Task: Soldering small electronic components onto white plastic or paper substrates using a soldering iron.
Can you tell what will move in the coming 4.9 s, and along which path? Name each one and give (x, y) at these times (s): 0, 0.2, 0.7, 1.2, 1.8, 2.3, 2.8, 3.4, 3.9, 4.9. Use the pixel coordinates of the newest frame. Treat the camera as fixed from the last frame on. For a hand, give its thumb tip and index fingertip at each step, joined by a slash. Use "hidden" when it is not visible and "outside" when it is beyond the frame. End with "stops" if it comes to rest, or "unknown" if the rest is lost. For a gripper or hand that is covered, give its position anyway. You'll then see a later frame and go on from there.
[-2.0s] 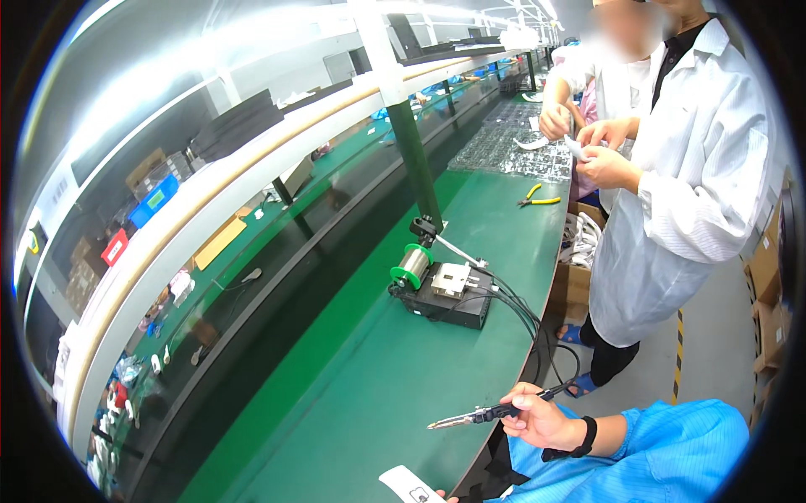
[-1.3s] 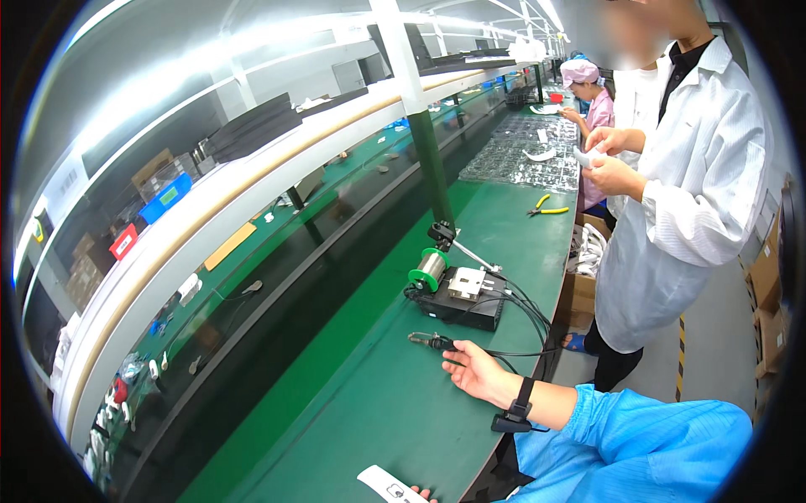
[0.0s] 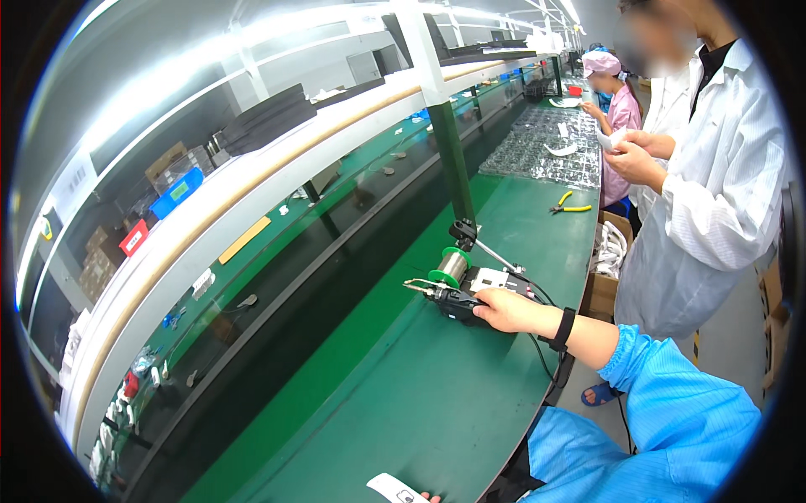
curved white plastic panel: (399, 493) (399, 492) hidden hidden outside outside outside hidden hidden outside
right hand: (476, 311)/(479, 307) (477, 308)/(478, 304) (482, 307)/(479, 298) (492, 324)/(485, 301) (525, 398)/(516, 387) (509, 472)/(496, 465) (510, 486)/(498, 484) (506, 483)/(495, 482) (500, 488)/(490, 485) (519, 407)/(513, 400)

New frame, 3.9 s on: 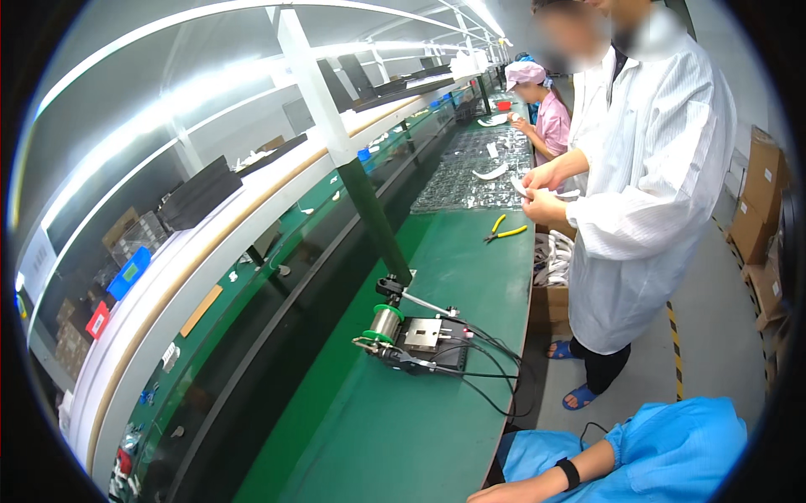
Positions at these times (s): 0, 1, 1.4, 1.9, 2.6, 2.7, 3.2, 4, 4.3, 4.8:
curved white plastic panel: hidden hidden hidden hidden (501, 257) (501, 257) (485, 255) (468, 351) outside outside
left hand: outside (572, 491)/(541, 449) outside outside outside outside outside outside/(421, 500) outside outside
right hand: outside (468, 452)/(459, 448) outside outside outside (491, 498)/(472, 500) (486, 279)/(506, 263) (519, 368)/(504, 364) outside (447, 353)/(436, 363)

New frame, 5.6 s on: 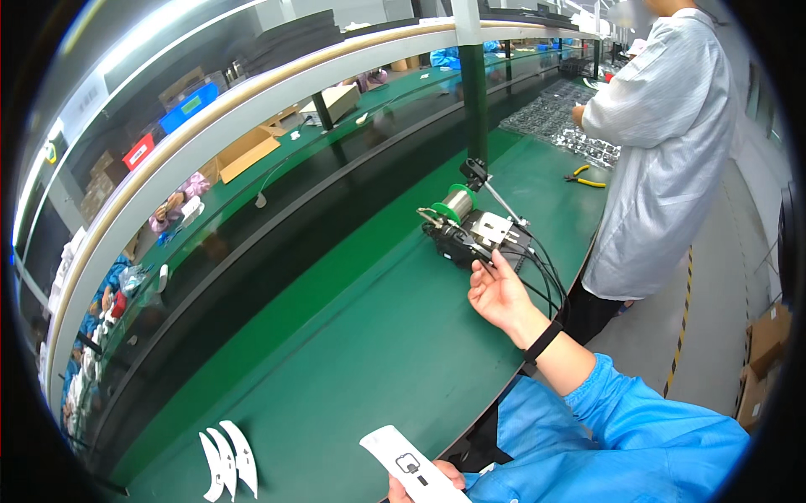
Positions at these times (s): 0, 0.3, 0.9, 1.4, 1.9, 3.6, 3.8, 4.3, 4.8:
soldering iron: (461, 238) (463, 232) (485, 335) (500, 406) (480, 414) (489, 417) (489, 412) (486, 421) (489, 421)
curved white plastic panel: (413, 469) (415, 453) (404, 446) (410, 455) (414, 448) (419, 439) stops
left hand: (391, 477)/(434, 465) (389, 465)/(432, 453) (388, 454)/(420, 441) (398, 469)/(425, 450) (401, 473)/(433, 451) (415, 466)/(435, 447) (426, 465)/(433, 444) (430, 470)/(434, 446) (431, 476)/(439, 447)
right hand: (497, 250)/(482, 262) (491, 243)/(478, 250) (546, 313)/(534, 320) (572, 360)/(547, 370) (549, 395)/(546, 385) (562, 413)/(554, 399) (588, 384)/(558, 393) (572, 407)/(557, 404) (576, 409)/(562, 405)

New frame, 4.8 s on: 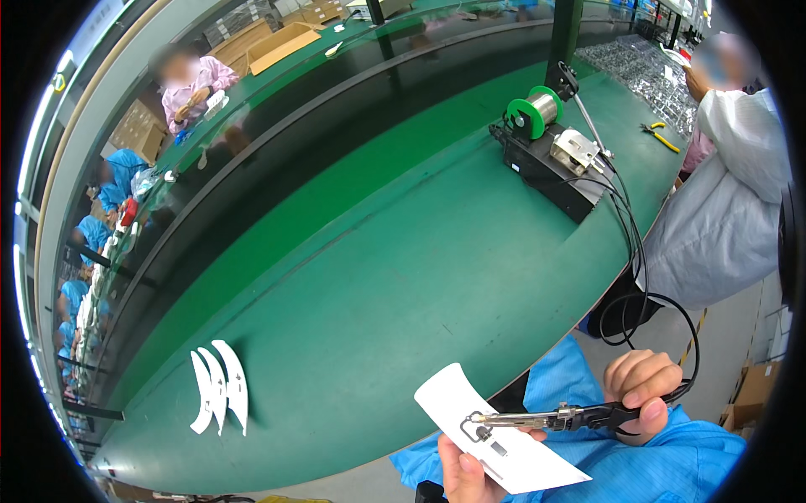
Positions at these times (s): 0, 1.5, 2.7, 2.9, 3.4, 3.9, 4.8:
left hand: (461, 459)/(473, 416) (439, 449)/(473, 420) stops
right hand: (650, 409)/(633, 397) (631, 419)/(618, 405) (633, 415)/(623, 399) (634, 416)/(624, 400) (631, 415)/(620, 401) (630, 411)/(620, 399) (634, 406)/(622, 395)

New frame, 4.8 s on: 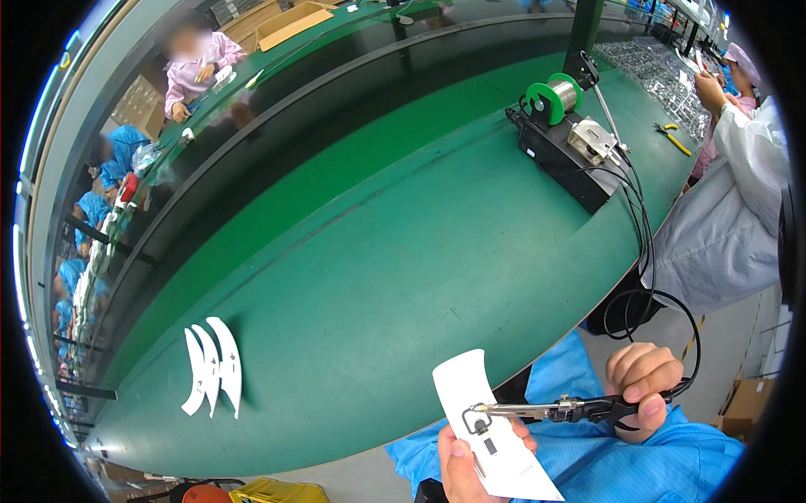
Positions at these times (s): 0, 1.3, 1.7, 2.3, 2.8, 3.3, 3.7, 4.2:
soldering iron: (576, 409) (592, 415) (588, 419) (582, 422) stops
left hand: (450, 440)/(493, 412) (483, 429)/(490, 418) (435, 434)/(474, 405) (433, 439)/(475, 408) (434, 438)/(478, 408) (434, 438)/(482, 407) stops
right hand: (645, 405)/(633, 394) (661, 398)/(645, 391) (655, 408)/(643, 398) (646, 417)/(638, 405) (643, 420)/(636, 406) (644, 415)/(637, 403) (646, 413)/(638, 403) (639, 425)/(631, 412)

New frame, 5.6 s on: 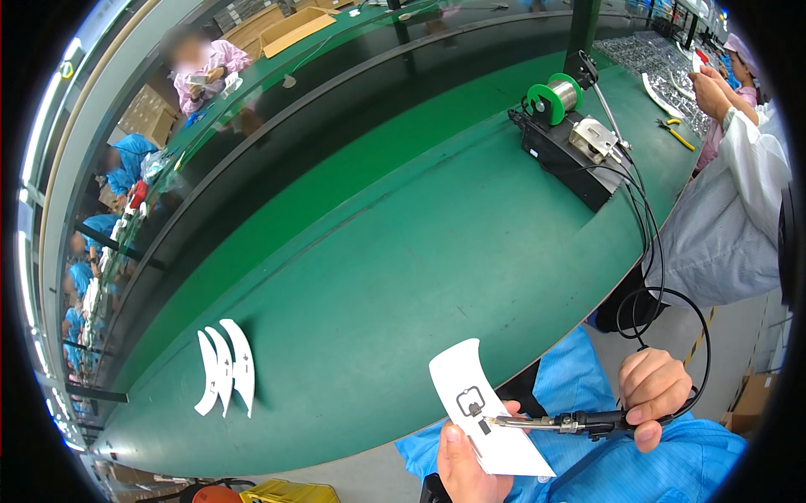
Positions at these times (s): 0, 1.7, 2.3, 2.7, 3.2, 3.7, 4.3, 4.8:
curved white plastic panel: (480, 411) (471, 411) (471, 415) (470, 413) (466, 414) (476, 411) (461, 414) (469, 415)

